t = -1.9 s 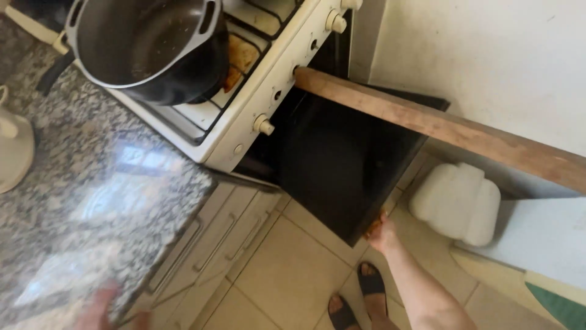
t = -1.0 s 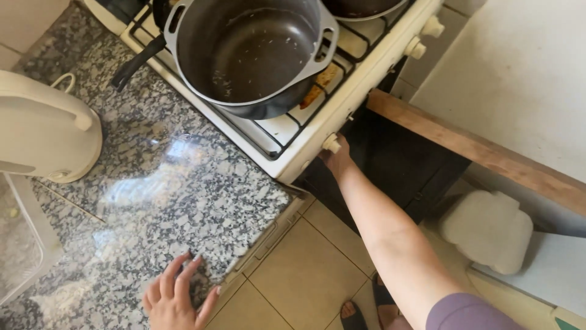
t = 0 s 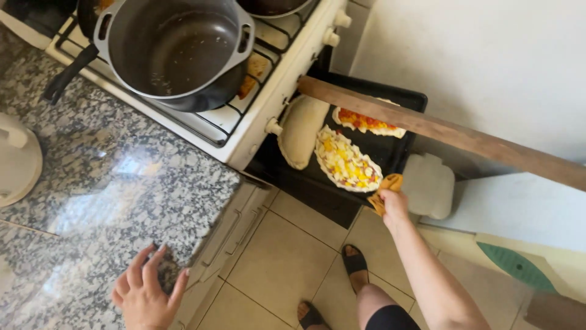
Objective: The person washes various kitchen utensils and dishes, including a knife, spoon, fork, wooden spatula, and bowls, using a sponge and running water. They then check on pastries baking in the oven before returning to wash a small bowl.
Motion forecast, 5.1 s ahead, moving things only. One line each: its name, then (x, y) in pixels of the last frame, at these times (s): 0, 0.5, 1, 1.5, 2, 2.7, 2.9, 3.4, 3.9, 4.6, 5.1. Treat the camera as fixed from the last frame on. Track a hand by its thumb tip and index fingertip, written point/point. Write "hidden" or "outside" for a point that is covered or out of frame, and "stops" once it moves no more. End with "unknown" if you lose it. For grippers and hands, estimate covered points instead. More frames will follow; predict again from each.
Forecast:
orange cloth: (386, 192) outside outside (306, 307) (283, 247) (292, 273) (291, 281) (291, 275) (293, 265) (276, 244) outside
black baking tray with pastries: (348, 138) (382, 247) (290, 293) (197, 258) (163, 233) (158, 237) stops
left hand: (187, 272)/(162, 251) outside outside outside outside (260, 267)/(252, 248) (255, 265)/(251, 247) (251, 269)/(250, 247) (215, 286)/(206, 264) outside outside
right hand: (381, 198)/(382, 191) outside outside (306, 316)/(306, 312) (283, 233)/(272, 240) (300, 247)/(281, 249) (297, 249)/(275, 256) (299, 246)/(278, 258) (301, 244)/(284, 253) (269, 238)/(267, 240) (217, 320)/(210, 325)

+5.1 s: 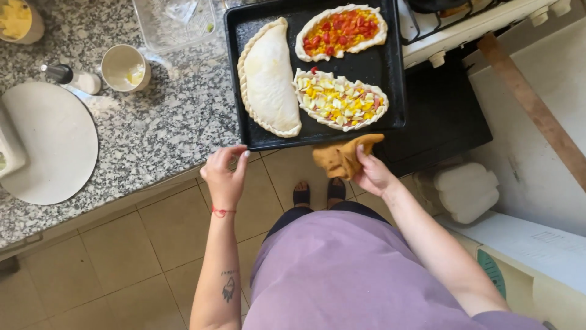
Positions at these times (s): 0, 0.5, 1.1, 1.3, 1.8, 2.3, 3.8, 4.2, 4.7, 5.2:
orange cloth: (344, 156) (314, 139) (358, 148) (373, 116) (340, 164) (380, 156) (294, 166) (296, 167) (304, 167) (339, 219)
black baking tray with pastries: (314, 72) (313, 75) (311, 100) (304, 86) (300, 85) (300, 85) (312, 80) (325, 72) (320, 76) (326, 136)
small red tomato piece: (314, 70) (314, 70) (314, 70) (314, 70) (314, 70) (314, 70) (326, 86) (326, 89) hidden hidden
left hand: (248, 152)/(246, 150) (237, 167)/(238, 166) (224, 187)/(226, 184) (232, 193)/(235, 189) (236, 199)/(239, 193) (243, 202)/(247, 196) (316, 83)/(315, 83) (321, 86)/(317, 85) (275, 80)/(276, 73) (215, 149)/(219, 149)
right hand: (358, 143)/(341, 146) (312, 127)/(302, 132) (344, 147)/(345, 144) (363, 110)/(358, 114) (343, 152)/(339, 152) (384, 147)/(372, 146) (277, 159)/(285, 154) (279, 161)/(286, 156) (287, 160)/(292, 153) (321, 220)/(326, 220)

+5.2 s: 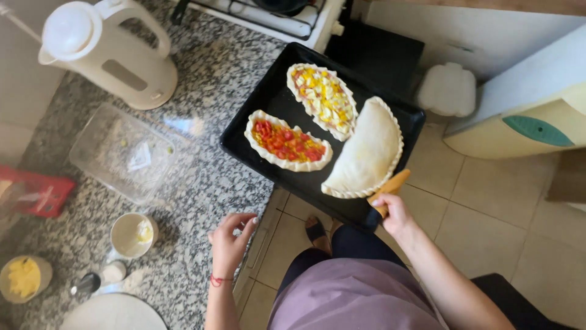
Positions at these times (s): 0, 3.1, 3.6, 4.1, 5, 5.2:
black oven door: (380, 57) (371, 80) (372, 41) (349, 13) (344, 63) (344, 63)
orange cloth: (388, 190) (398, 124) (380, 90) (343, 58) (331, 232) (296, 279)
right hand: (376, 203)/(379, 200) (403, 104)/(392, 107) (386, 73)/(383, 78) (344, 42)/(339, 44) (364, 240)/(310, 245) (294, 296)/(264, 299)

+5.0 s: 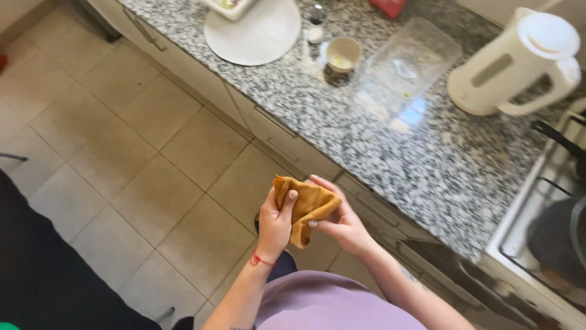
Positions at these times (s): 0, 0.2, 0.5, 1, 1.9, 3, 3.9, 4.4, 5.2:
orange cloth: (305, 206) (269, 168) (280, 93) (280, 93) hidden hidden hidden hidden hidden
small white bowl: (342, 54) (342, 54) (342, 54) (357, 48) outside outside outside outside outside
left hand: (292, 192)/(294, 193) (243, 156)/(240, 136) (146, 131)/(154, 125) (135, 38)/(145, 37) outside outside outside outside outside
right hand: (309, 223)/(313, 179) (268, 159)/(273, 135) (296, 71)/(313, 68) (356, 64)/(371, 61) outside outside outside outside outside

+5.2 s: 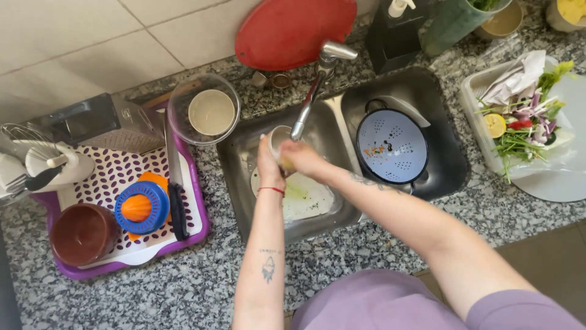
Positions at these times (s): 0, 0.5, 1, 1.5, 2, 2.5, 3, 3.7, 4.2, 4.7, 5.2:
small white bowl: (282, 146) (298, 151) (301, 163) (270, 166) (266, 205) (272, 224) (274, 213) (292, 160) (291, 158) (286, 155) (290, 165)
yellow sponge: (287, 163) (287, 157) (286, 151) (285, 145) (311, 182) (280, 164) (290, 159) (290, 145) (289, 132) (285, 136) hidden
white cutting board: (298, 194) (298, 194) (298, 194) (298, 194) (275, 190) (275, 208) (278, 202) (299, 189) stops
steel wool scourer: hidden hidden hidden hidden hidden hidden (288, 176) (293, 158) (287, 150) hidden hidden
left hand: (268, 132)/(278, 132) (273, 145)/(282, 143) (290, 151)/(295, 147) (262, 146)/(247, 155) (287, 214)/(259, 174) (292, 226)/(271, 204) (291, 222)/(273, 185) (278, 142)/(289, 136) (272, 139)/(295, 139) (272, 136)/(288, 134) (281, 142)/(289, 137)
right hand: (280, 159)/(284, 156) (316, 113)/(306, 135) (294, 128)/(288, 134) (282, 128)/(284, 138) (296, 172)/(294, 169) (275, 168)/(281, 158) (290, 168)/(292, 159) (300, 164)/(292, 161) (289, 134)/(297, 126) (280, 146)/(288, 135) (294, 149)/(284, 151)

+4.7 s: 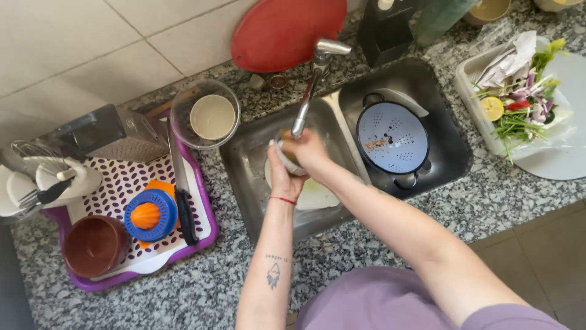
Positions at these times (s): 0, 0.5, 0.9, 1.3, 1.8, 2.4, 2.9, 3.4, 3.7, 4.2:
small white bowl: (290, 156) (294, 165) (301, 171) (291, 164) (298, 164) (288, 161) (281, 158) (284, 165) (283, 159) (287, 157)
yellow sponge: (287, 138) hidden hidden hidden (295, 151) (281, 156) (281, 163) (279, 149) (285, 165) (287, 164)
left hand: (275, 138)/(290, 136) (285, 143)/(291, 138) (294, 144)/(295, 140) (282, 141)/(284, 135) (278, 146)/(280, 139) (265, 146)/(285, 141) (258, 144)/(268, 139) (271, 148)/(276, 143) (271, 146)/(267, 136) (273, 147)/(273, 137)
right hand: (284, 147)/(291, 137) (297, 149)/(288, 152) (301, 159)/(297, 161) (280, 166)/(284, 161) (293, 160)/(294, 150) (288, 155)/(295, 139) (283, 172)/(276, 160) (298, 155)/(289, 158) (282, 173)/(279, 164) (290, 173)/(286, 164)

